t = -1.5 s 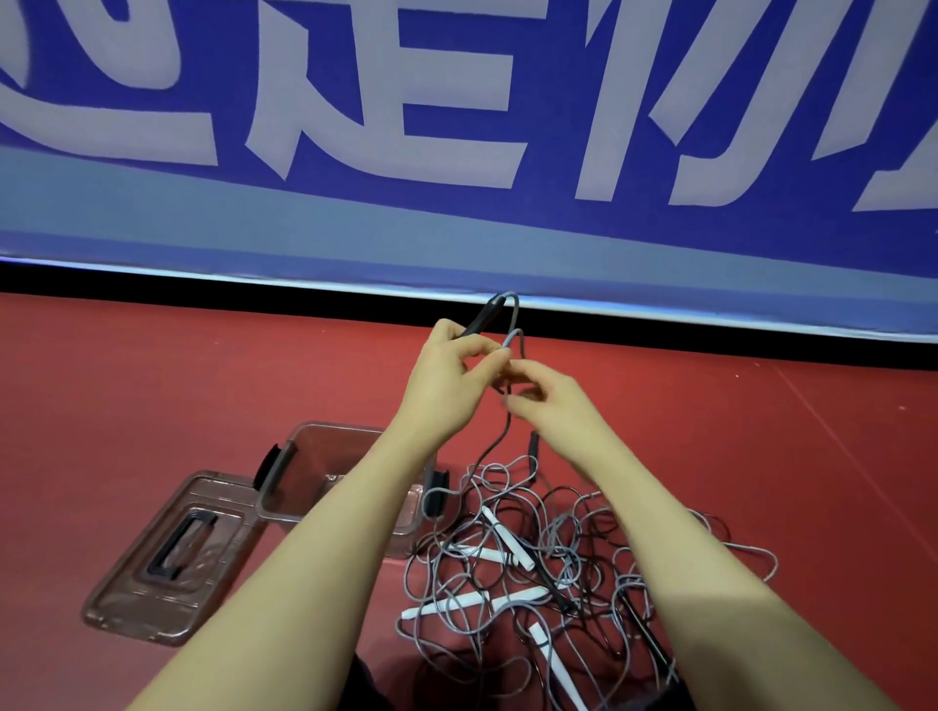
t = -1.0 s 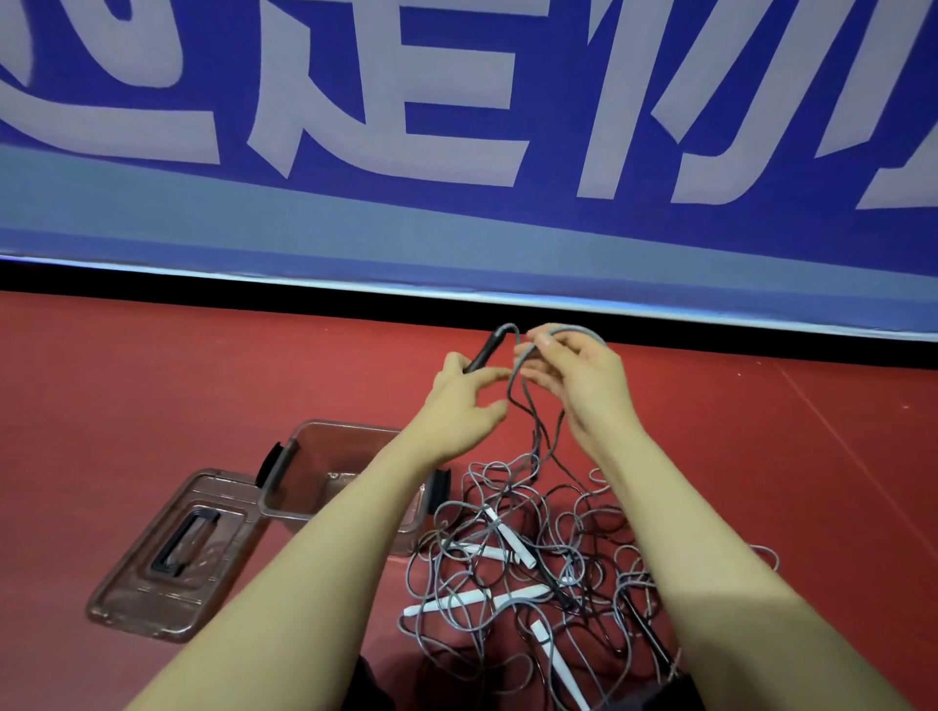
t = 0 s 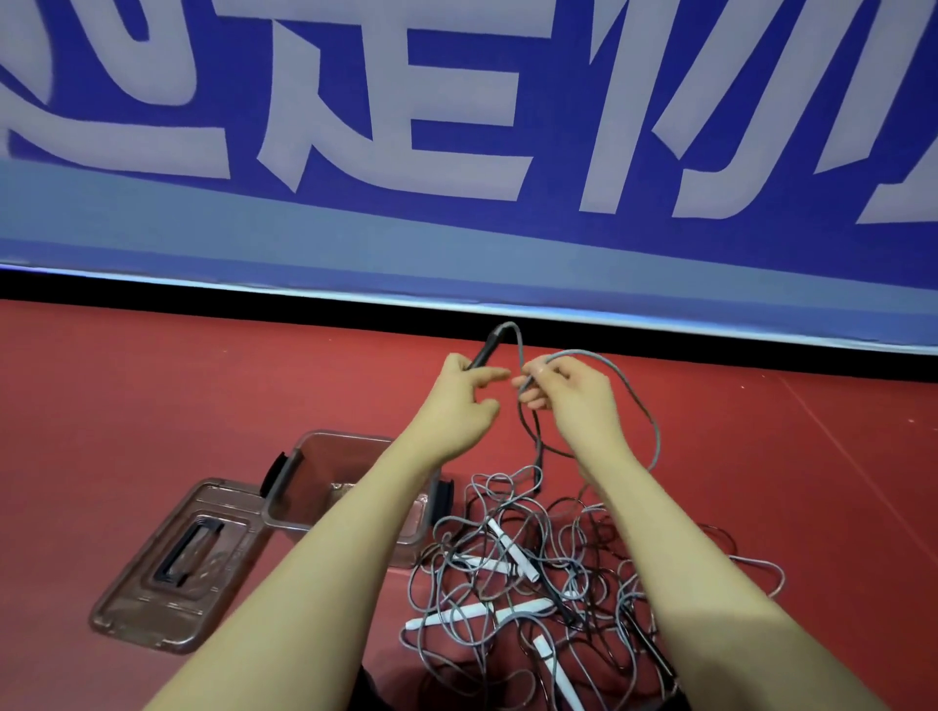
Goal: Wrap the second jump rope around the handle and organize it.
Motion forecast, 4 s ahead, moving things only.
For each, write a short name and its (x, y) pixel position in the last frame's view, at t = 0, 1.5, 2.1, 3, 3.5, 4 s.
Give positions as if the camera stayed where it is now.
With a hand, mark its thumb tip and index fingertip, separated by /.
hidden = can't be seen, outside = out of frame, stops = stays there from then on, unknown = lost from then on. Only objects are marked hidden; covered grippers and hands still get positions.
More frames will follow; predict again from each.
grey jump rope with black handles: (485, 353) (463, 338) (485, 370) (483, 335) (484, 378) (487, 357)
left hand: (490, 389)/(508, 362) (491, 355)/(492, 372) (498, 410)/(504, 403) (507, 345)/(506, 376) (500, 405)/(497, 420) (506, 349)/(504, 380)
right hand: (532, 368)/(520, 379) (549, 346)/(524, 358) (537, 340)/(532, 348) (473, 431)/(472, 414) (552, 341)/(531, 350) (473, 426)/(475, 418)

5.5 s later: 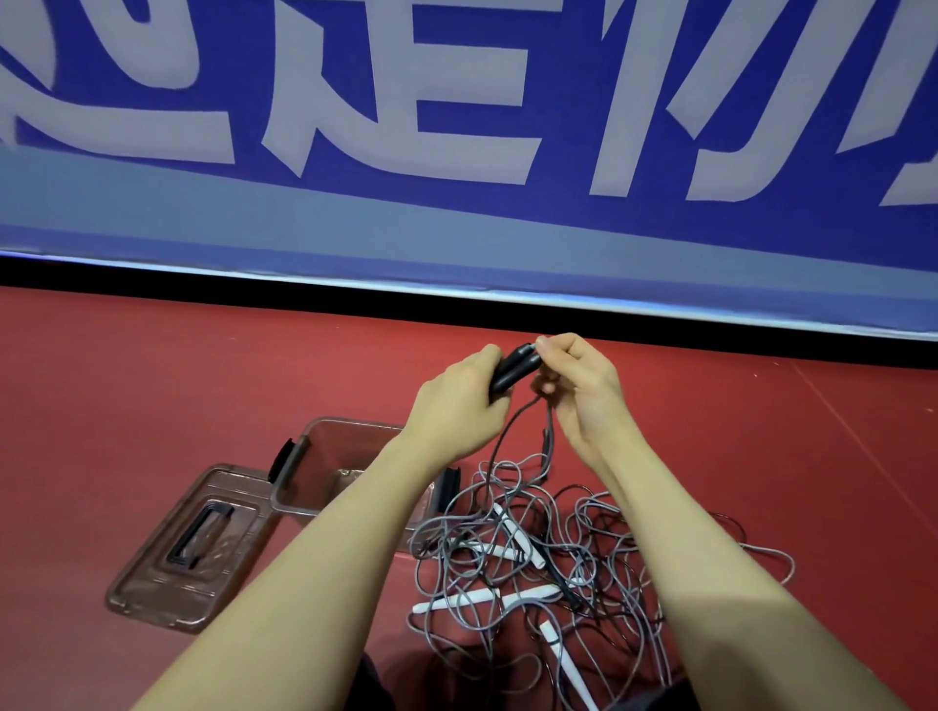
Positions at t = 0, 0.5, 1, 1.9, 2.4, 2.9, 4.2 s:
grey jump rope with black handles: (507, 374) (493, 360) (447, 355) (487, 365) (499, 405) (476, 406) (452, 391)
left hand: (505, 382)/(493, 378) (509, 351)/(484, 369) (494, 308)/(463, 332) (466, 310)/(441, 319) (501, 410)/(492, 375) (467, 403)/(453, 387) (443, 388)/(432, 379)
right hand: (528, 344)/(544, 355) (541, 330)/(522, 358) (501, 355)/(488, 412) (561, 344)/(540, 398) (534, 348)/(546, 400) (523, 406)/(501, 367) (522, 364)/(510, 343)

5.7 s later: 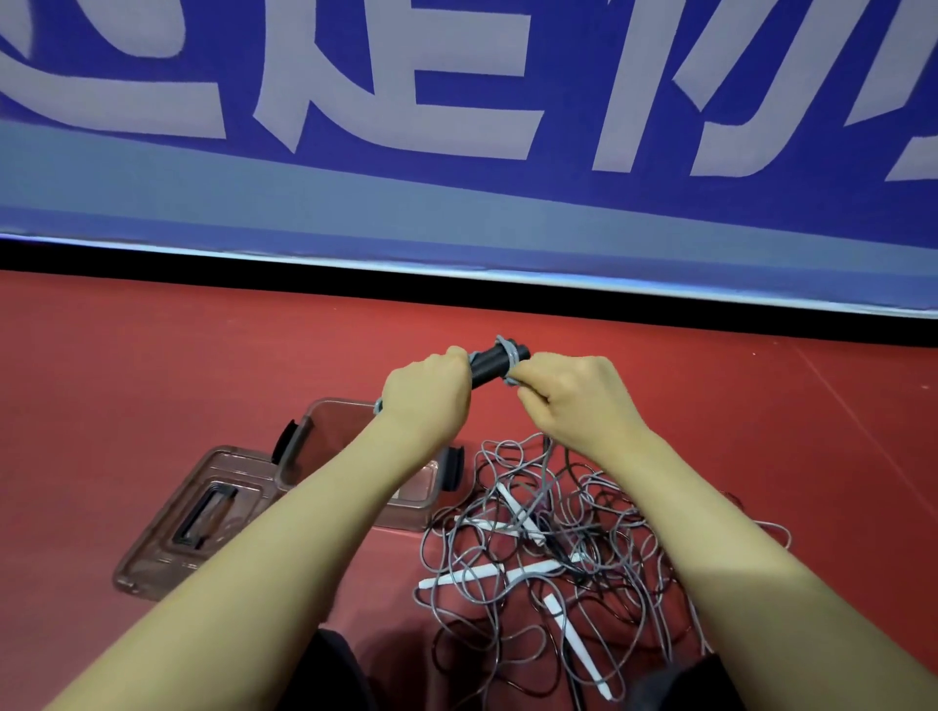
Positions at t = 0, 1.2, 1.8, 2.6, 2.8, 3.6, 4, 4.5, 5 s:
grey jump rope with black handles: (472, 371) (461, 333) (478, 387) (487, 332) (477, 332) (491, 404) (493, 415) (468, 325) (463, 367)
left hand: (446, 372)/(445, 362) (461, 337)/(446, 342) (454, 376)/(459, 363) (498, 340)/(481, 331) (476, 338)/(460, 333) (474, 388)/(480, 375) (497, 391)/(500, 392) (461, 334)/(453, 312) (428, 369)/(432, 351)
right hand: (526, 375)/(518, 387) (507, 372)/(520, 390) (525, 354)/(522, 339) (501, 359)/(515, 366) (496, 367)/(509, 383) (508, 339)/(532, 345) (514, 346)/(549, 367) (499, 379)/(505, 364) (500, 386)/(493, 384)

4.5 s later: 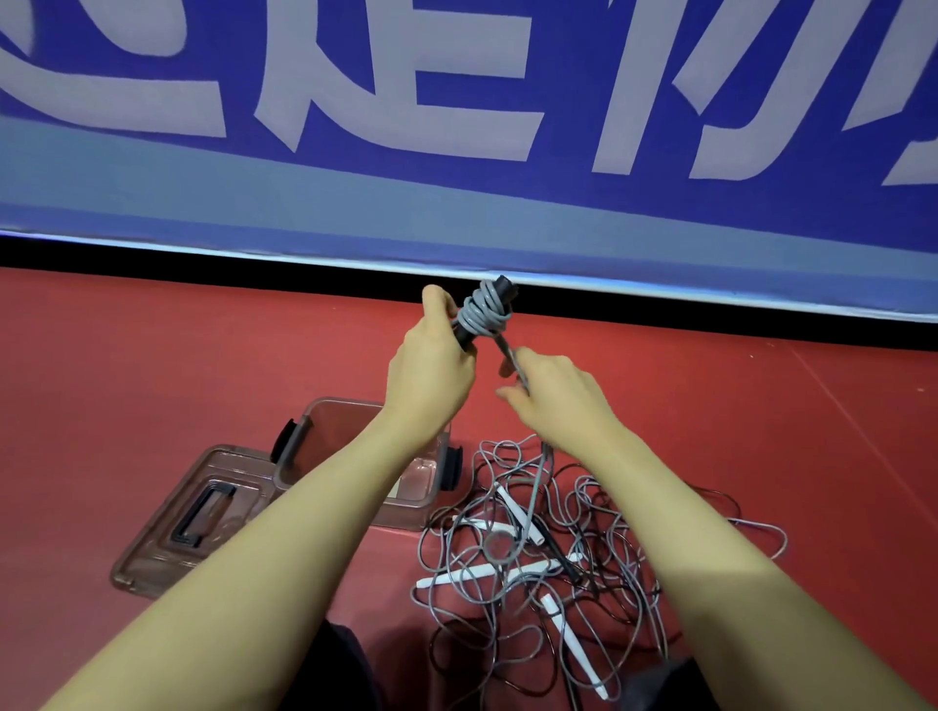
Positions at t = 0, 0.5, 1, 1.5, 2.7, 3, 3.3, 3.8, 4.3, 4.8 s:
grey jump rope with black handles: (467, 325) (463, 367) (468, 387) (488, 410) (462, 370) (470, 397) (471, 408) (485, 424) (506, 372) (466, 339)
left hand: (461, 334)/(453, 312) (427, 369)/(431, 351) (437, 419)/(430, 402) (470, 385)/(455, 400) (433, 372)/(434, 350) (442, 387)/(451, 380) (440, 389)/(449, 392) (420, 440)/(436, 431) (544, 401)/(523, 353) (466, 351)/(441, 330)
right hand: (497, 380)/(504, 365) (499, 386)/(492, 385) (514, 365)/(495, 360) (508, 362)/(539, 372) (489, 399)/(503, 407) (484, 379)/(501, 382) (507, 385)/(500, 392) (530, 375)/(551, 382) (538, 369)/(533, 373) (488, 377)/(519, 382)

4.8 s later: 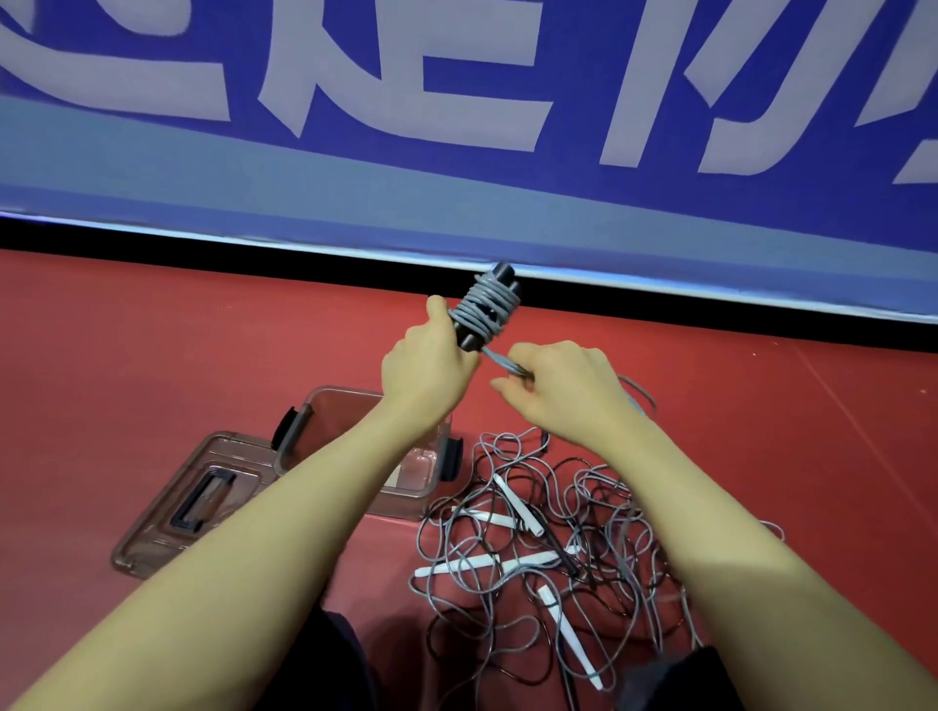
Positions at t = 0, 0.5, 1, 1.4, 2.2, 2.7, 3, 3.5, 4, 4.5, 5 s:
grey jump rope with black handles: (471, 328) (485, 386) (500, 409) (510, 372) (467, 341) (490, 389) (497, 394) (503, 326) (478, 321) (492, 377) (513, 400)
left hand: (470, 341)/(446, 319) (480, 381)/(479, 347) (460, 429)/(467, 406) (534, 378)/(493, 355) (455, 357)/(427, 339) (462, 406)/(455, 382) (482, 388)/(467, 379) (520, 348)/(503, 317) (462, 324)/(436, 304) (466, 357)/(464, 356) (487, 383)/(475, 384)
right hand: (492, 367)/(524, 373) (524, 351)/(501, 335) (516, 352)/(531, 385) (527, 358)/(536, 377) (497, 390)/(522, 398) (532, 359)/(544, 363) (531, 357)/(551, 369) (529, 329)/(538, 338) (489, 375)/(515, 378) (523, 350)/(505, 335) (541, 359)/(533, 370)

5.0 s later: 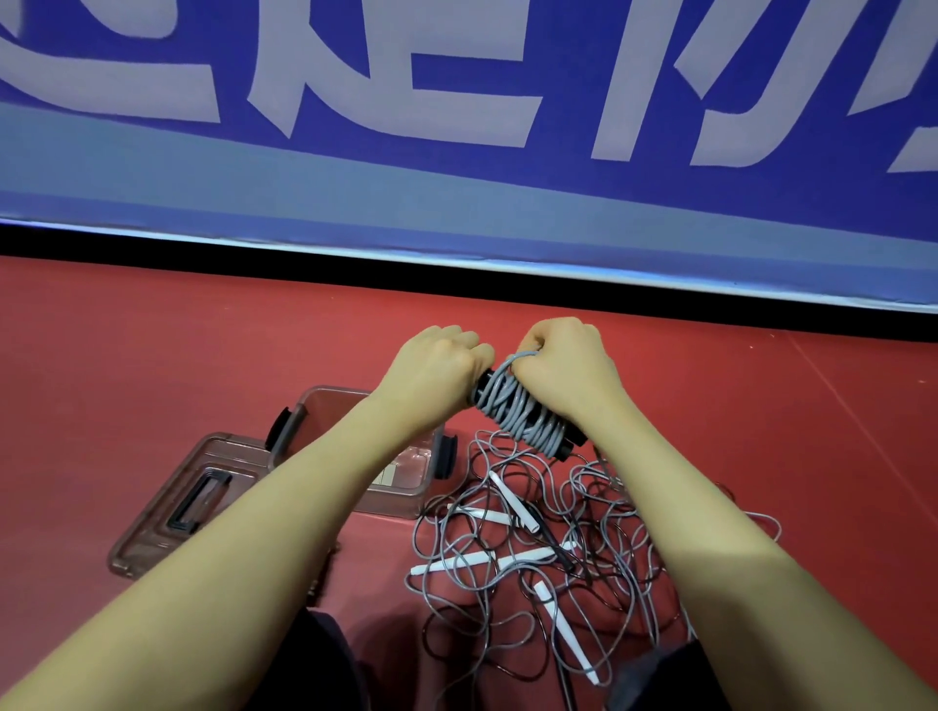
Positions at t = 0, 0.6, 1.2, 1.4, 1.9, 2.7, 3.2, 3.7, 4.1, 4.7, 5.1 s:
grey jump rope with black handles: (498, 396) (501, 352) (464, 325) (468, 347) (483, 392) (485, 312) (471, 325) (463, 375) (464, 356) (491, 342) (476, 329)
left hand: (472, 379)/(460, 381) (492, 355)/(498, 338) (428, 347)/(411, 314) (418, 357)/(420, 330) (445, 378)/(442, 378) (479, 335)/(461, 309) (449, 347)/(423, 325) (425, 361)/(432, 357) (429, 363)/(446, 332) (517, 362)/(490, 302) (464, 356)/(468, 299)
right hand: (526, 354)/(518, 365) (510, 342)/(528, 341) (462, 374)/(489, 386) (466, 375)/(485, 382) (488, 350)/(493, 351) (508, 331)/(495, 327) (473, 385)/(487, 396) (473, 402)/(486, 379) (461, 368)/(475, 361) (501, 321)/(511, 340) (476, 335)/(473, 342)

